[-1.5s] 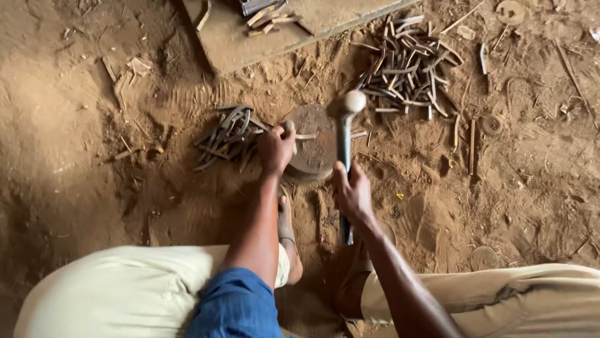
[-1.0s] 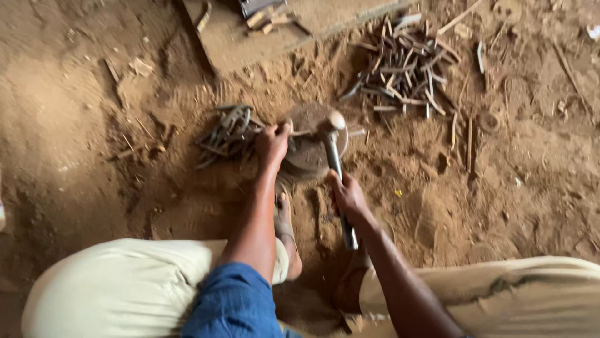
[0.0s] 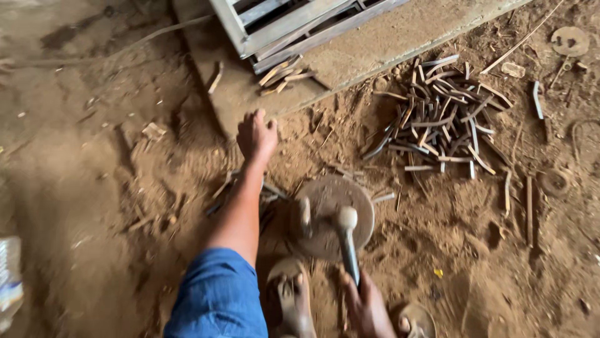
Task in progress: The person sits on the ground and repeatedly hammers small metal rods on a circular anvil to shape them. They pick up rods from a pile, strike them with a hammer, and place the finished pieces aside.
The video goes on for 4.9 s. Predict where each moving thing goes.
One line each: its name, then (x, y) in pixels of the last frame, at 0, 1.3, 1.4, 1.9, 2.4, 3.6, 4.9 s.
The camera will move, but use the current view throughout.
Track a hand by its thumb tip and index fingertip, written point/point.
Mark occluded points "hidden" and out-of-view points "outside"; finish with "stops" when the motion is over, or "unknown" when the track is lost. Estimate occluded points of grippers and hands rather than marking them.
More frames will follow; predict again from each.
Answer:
metal hammer: (350, 252) (356, 232) (363, 231) (377, 248) (375, 247) (414, 233) (388, 225)
short bent metal rod: hidden (311, 194) (316, 193) (322, 204) (330, 221) stops
left hand: (274, 121)/(261, 112) (301, 184)/(292, 190) (302, 181)/(294, 187) (307, 204)/(311, 216) (332, 229)/(341, 242) (337, 233)/(343, 248) (329, 235)/(334, 243)
right hand: (344, 271)/(346, 272) (353, 256)/(351, 251) (359, 258)/(355, 253) (365, 274)/(366, 266) (378, 271)/(368, 269) (388, 293)/(388, 283) (375, 277)/(376, 272)

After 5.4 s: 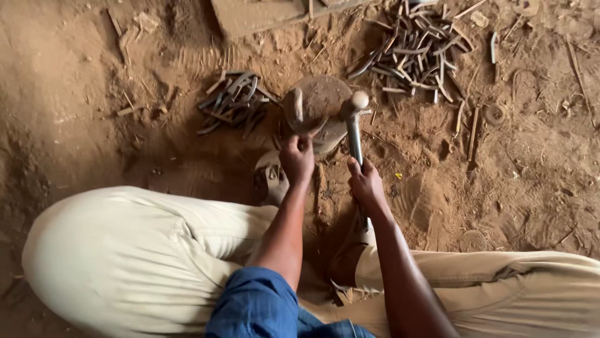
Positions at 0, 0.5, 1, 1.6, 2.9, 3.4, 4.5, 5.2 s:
metal hammer: (355, 139) (351, 142) (334, 126) (344, 134) stops
short bent metal rod: (317, 129) (300, 101) (304, 105) (301, 102) (299, 107) (301, 104) stops
left hand: (310, 129)/(307, 134) (291, 90)/(284, 95) (294, 97)/(283, 101) (288, 85)/(280, 96) (286, 97)/(285, 105) (285, 90)/(284, 103) (290, 92)/(288, 105) (292, 96)/(288, 107)
right hand: (350, 158)/(351, 166) (350, 158)/(345, 164) (337, 145)/(336, 149) (338, 156)/(340, 165) stops

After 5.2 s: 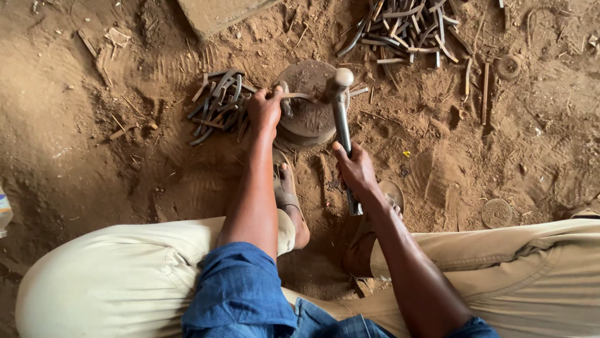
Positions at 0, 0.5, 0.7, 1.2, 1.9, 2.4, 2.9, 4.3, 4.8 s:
metal hammer: (341, 120) (362, 108) (339, 118) (333, 122) (337, 105) (332, 115) (377, 112) (327, 144) (317, 178)
short bent metal rod: (294, 96) (297, 98) (294, 96) (293, 94) (295, 100) (290, 98) (289, 100) (213, 81) (213, 81)
left hand: (280, 87)/(279, 98) (279, 92)/(276, 103) (277, 90)/(274, 101) (276, 89)/(280, 104) (279, 90)/(273, 97) (274, 87)/(269, 98) (276, 88)/(268, 102) (250, 60)/(240, 61) (286, 13)/(277, 25)
right hand: (337, 144)/(338, 151) (342, 139)/(338, 143) (335, 142)/(332, 154) (331, 145)/(330, 154) (334, 134)/(332, 143) (327, 135)/(328, 143) (344, 139)/(339, 144) (321, 164)/(325, 170) (309, 195)/(317, 200)

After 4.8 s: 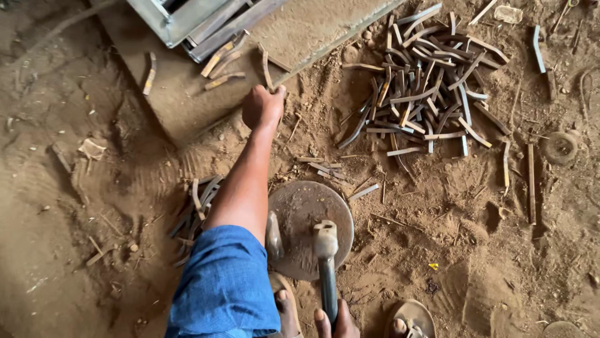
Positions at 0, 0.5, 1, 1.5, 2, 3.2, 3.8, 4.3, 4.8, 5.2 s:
metal hammer: (327, 277) (325, 251) (332, 232) (411, 252) (402, 227) (331, 236) (344, 237) (344, 232) (345, 227) (341, 218)
short curved metal rod: (266, 70) (266, 139) (285, 200) (281, 211) (281, 210) (288, 206) hidden hidden hidden (272, 197)
left hand: (279, 90)/(270, 101) (257, 151)/(255, 154) (269, 182)/(267, 195) (269, 191)/(262, 206) (271, 192)/(263, 199) (272, 192)/(268, 198) (283, 174)/(289, 172) (302, 152)/(301, 154) unknown
right hand: (318, 305)/(329, 304) (317, 282)/(321, 287) (329, 254)/(329, 256) (361, 296)/(355, 284) (375, 274)/(366, 276) (327, 261)/(331, 265) (339, 245)/(331, 260) unknown

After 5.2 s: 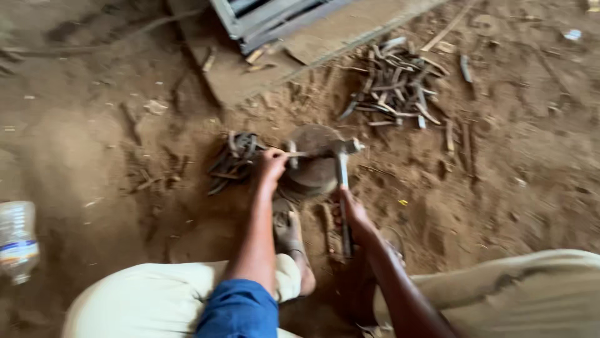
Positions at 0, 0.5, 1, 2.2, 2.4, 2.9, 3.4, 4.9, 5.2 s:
metal hammer: (342, 178) (340, 181) (340, 183) (338, 180) (344, 169) (340, 177) (334, 178) (391, 157) (360, 174)
short curved metal rod: (293, 154) (295, 154) (297, 154) (307, 159) (312, 162) (311, 165) (310, 170) (319, 165) (318, 167)
left hand: (289, 150)/(287, 154) (284, 146)/(285, 159) (281, 148)/(282, 160) (298, 161)/(299, 157) (306, 160)/(307, 161) (305, 165)/(304, 159) (307, 168)/(303, 167) (311, 166)/(309, 169) (315, 162)/(318, 161)
right hand: (345, 185)/(336, 199) (341, 190)/(334, 205) (341, 191)/(332, 206) (338, 191)/(331, 204) (342, 191)/(340, 200) (341, 196)/(343, 202) (335, 196)/(341, 201) (365, 190)/(363, 190) (356, 191)/(353, 202)

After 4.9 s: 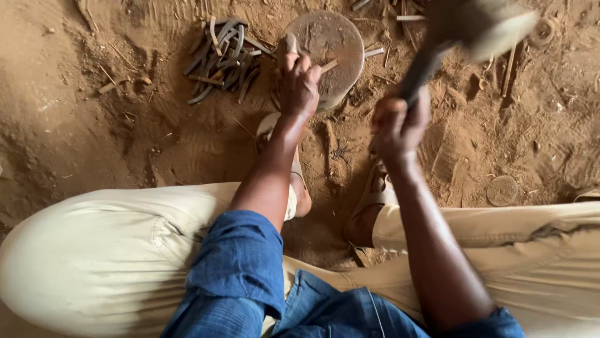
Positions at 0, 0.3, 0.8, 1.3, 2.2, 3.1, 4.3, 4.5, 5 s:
metal hammer: (431, 56) (379, 80) (357, 79) (364, 88) (359, 90) (356, 92) (346, 117) (341, 136) (340, 151)
short curved metal rod: (326, 67) (326, 68) (328, 68) (320, 38) (292, 33) (278, 50) hidden hidden hidden
left hand: (317, 66)/(314, 71) (323, 61)/(327, 61) (319, 65)/(321, 61) (312, 45)/(310, 43) (280, 12)/(283, 10) (242, 34)/(263, 48) outside outside outside
right hand: (389, 100)/(384, 101) (371, 102)/(365, 115) (356, 107)/(358, 117) (362, 106)/(357, 124) (355, 109)/(351, 121) (353, 112)/(350, 122) (341, 140)/(344, 150) (334, 149)/(335, 155) (330, 153)/(332, 157)

